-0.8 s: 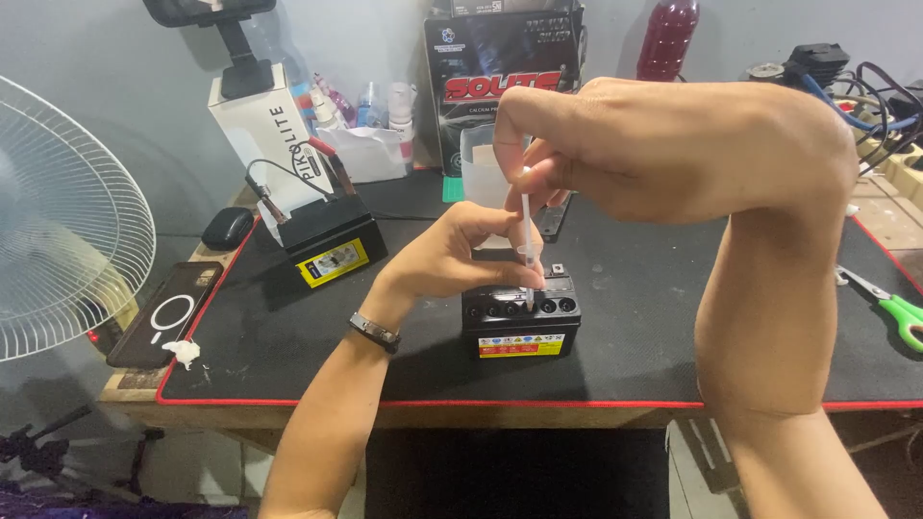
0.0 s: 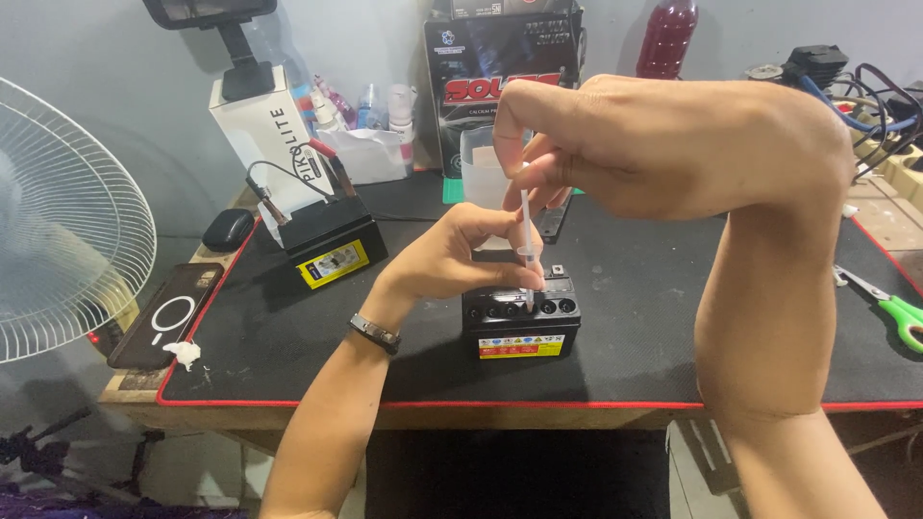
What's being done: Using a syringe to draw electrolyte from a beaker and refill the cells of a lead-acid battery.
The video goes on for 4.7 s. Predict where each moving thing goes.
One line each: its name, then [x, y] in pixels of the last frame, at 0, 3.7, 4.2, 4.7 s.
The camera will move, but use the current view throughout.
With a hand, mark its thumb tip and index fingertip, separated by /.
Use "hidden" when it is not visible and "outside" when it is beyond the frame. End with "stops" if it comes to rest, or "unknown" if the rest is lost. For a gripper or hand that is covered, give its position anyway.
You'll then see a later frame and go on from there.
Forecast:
thin clear plastic syringe: [528, 257] [542, 262] [550, 257] [538, 254]
left hand: [539, 285]/[519, 271] [552, 297]/[539, 288] [555, 292]/[546, 284] [543, 281]/[534, 271]

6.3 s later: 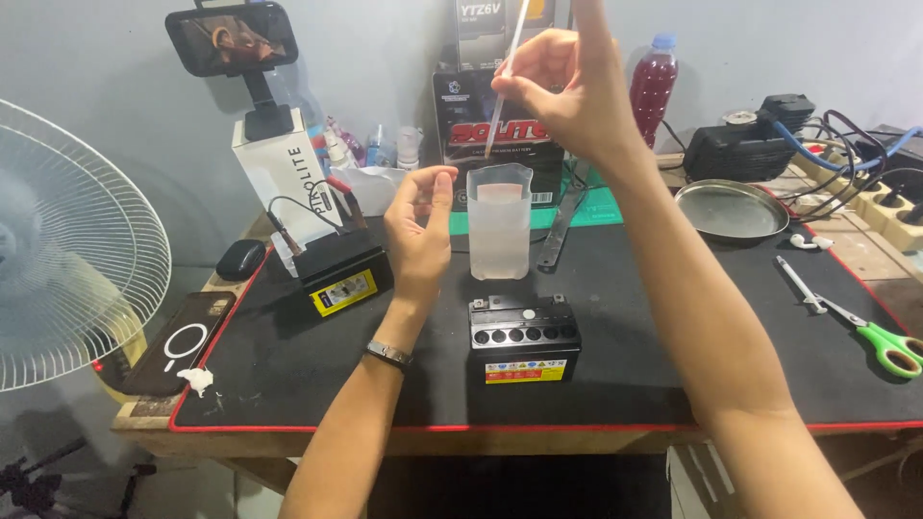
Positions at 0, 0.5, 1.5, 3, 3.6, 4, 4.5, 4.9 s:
thin clear plastic syringe: [503, 87] [493, 131] [494, 142] [490, 135] [551, 178] [521, 229] [517, 249] [521, 280]
left hand: [444, 175]/[456, 173] [457, 183]/[467, 184] [468, 187]/[473, 190] [466, 188]/[469, 189] [458, 186]/[475, 182] [509, 235]/[522, 230] [523, 276]/[515, 274] [522, 308]/[512, 304]
right hand: [493, 83]/outside [487, 127]/[490, 37] [485, 133]/[498, 92] [485, 112]/[498, 99] [546, 139]/[548, 135] [525, 197]/[524, 196] [518, 217]/[513, 222] [524, 254]/[520, 269]

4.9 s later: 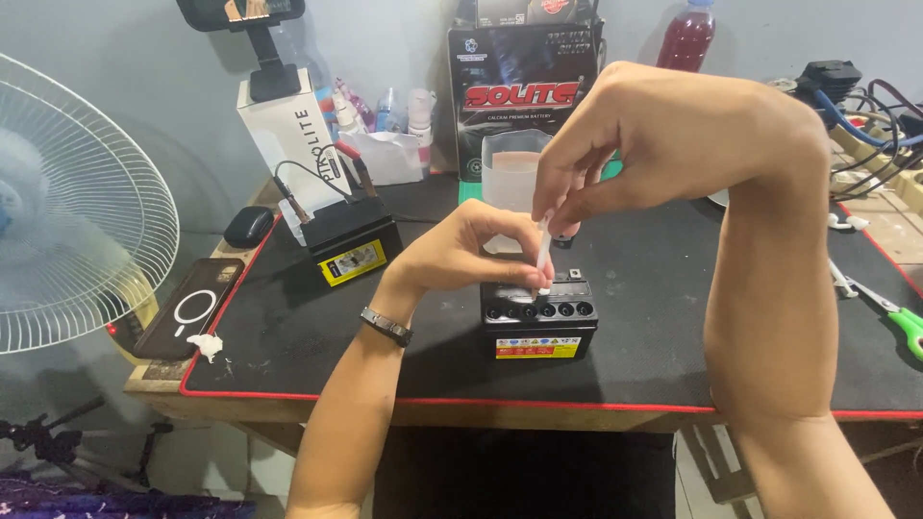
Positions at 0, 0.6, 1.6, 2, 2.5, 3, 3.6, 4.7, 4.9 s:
thin clear plastic syringe: [544, 254] [529, 266] [513, 277] [513, 276] [514, 273] stops
left hand: [543, 283]/[532, 279] [526, 291]/[523, 288] [518, 284]/[521, 274] [518, 279]/[513, 269] stops
right hand: [550, 226]/[545, 242] [546, 239]/[537, 252] [522, 247]/[505, 256] [519, 255]/[509, 255] [513, 257]/[500, 246] [512, 250]/[500, 250] [514, 244]/[497, 246] [517, 236]/[502, 244] [516, 233]/[502, 245]

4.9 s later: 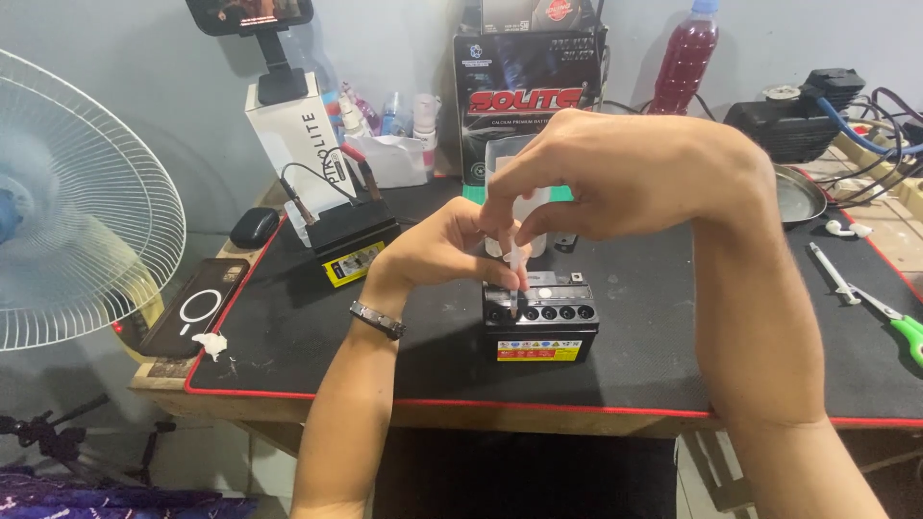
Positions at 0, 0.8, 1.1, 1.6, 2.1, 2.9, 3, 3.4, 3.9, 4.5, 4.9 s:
right hand: [516, 236]/[503, 247] [512, 227]/[503, 243] [511, 223]/[508, 240] [512, 220]/[514, 232] [509, 219]/[508, 229] [542, 183]/[512, 216] [540, 184]/[511, 215] [537, 183]/[509, 214] [520, 189]/[510, 210] [513, 182]/[512, 196] [511, 179]/[513, 193]

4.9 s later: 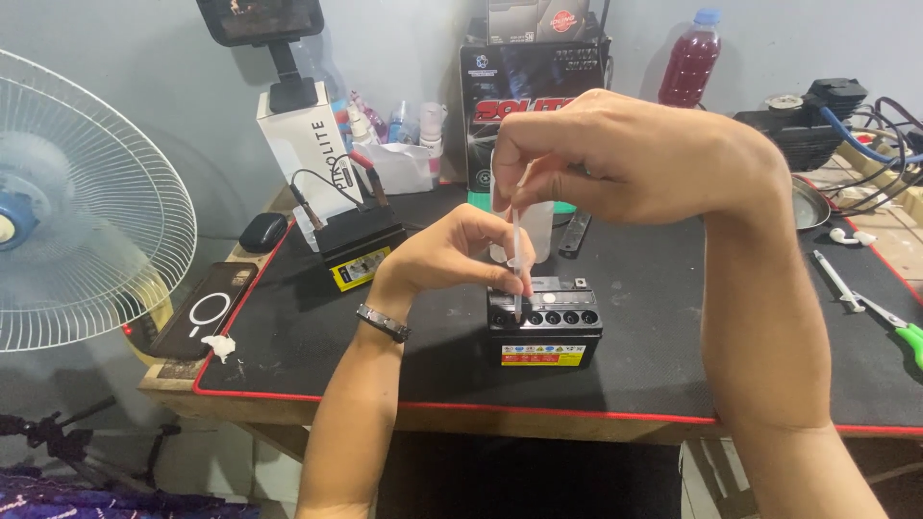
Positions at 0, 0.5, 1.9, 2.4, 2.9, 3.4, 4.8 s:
thin clear plastic syringe: [518, 267] [517, 266] [475, 174] [481, 171] [504, 143] [527, 94] [520, 123]
left hand: [525, 289]/[513, 284] [525, 289]/[507, 282] [506, 214]/[501, 208] [507, 205]/[498, 201] [486, 173]/[487, 144] [449, 146]/[461, 147] [453, 146]/[465, 151]
right hand: [517, 185]/[518, 198] [519, 181]/[518, 194] [485, 179]/[424, 62] [478, 178]/[428, 67] [492, 144]/[487, 36] [511, 91]/outside [524, 109]/[529, 79]

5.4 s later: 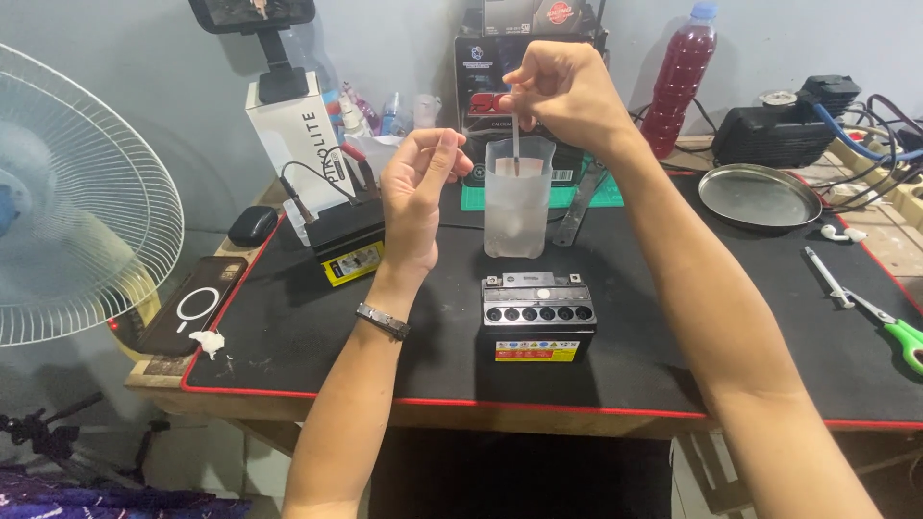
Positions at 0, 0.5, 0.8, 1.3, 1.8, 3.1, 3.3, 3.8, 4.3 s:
thin clear plastic syringe: [515, 133] [552, 70] [567, 149] [521, 251] [509, 273] [497, 278] stops
left hand: [451, 139]/[460, 144] [449, 138]/[459, 143] [460, 147]/[478, 156] [518, 272]/[519, 246] [512, 284]/[506, 269] [505, 282]/[508, 270] [503, 278]/[504, 273] stops
right hand: [503, 99]/[527, 98] [550, 17]/[585, 55] [559, 96]/[571, 95] [530, 229]/[539, 242] [527, 236]/[518, 261] [503, 260]/[509, 259] [497, 257]/[509, 266] [508, 250]/[500, 262] [512, 255]/[500, 262]

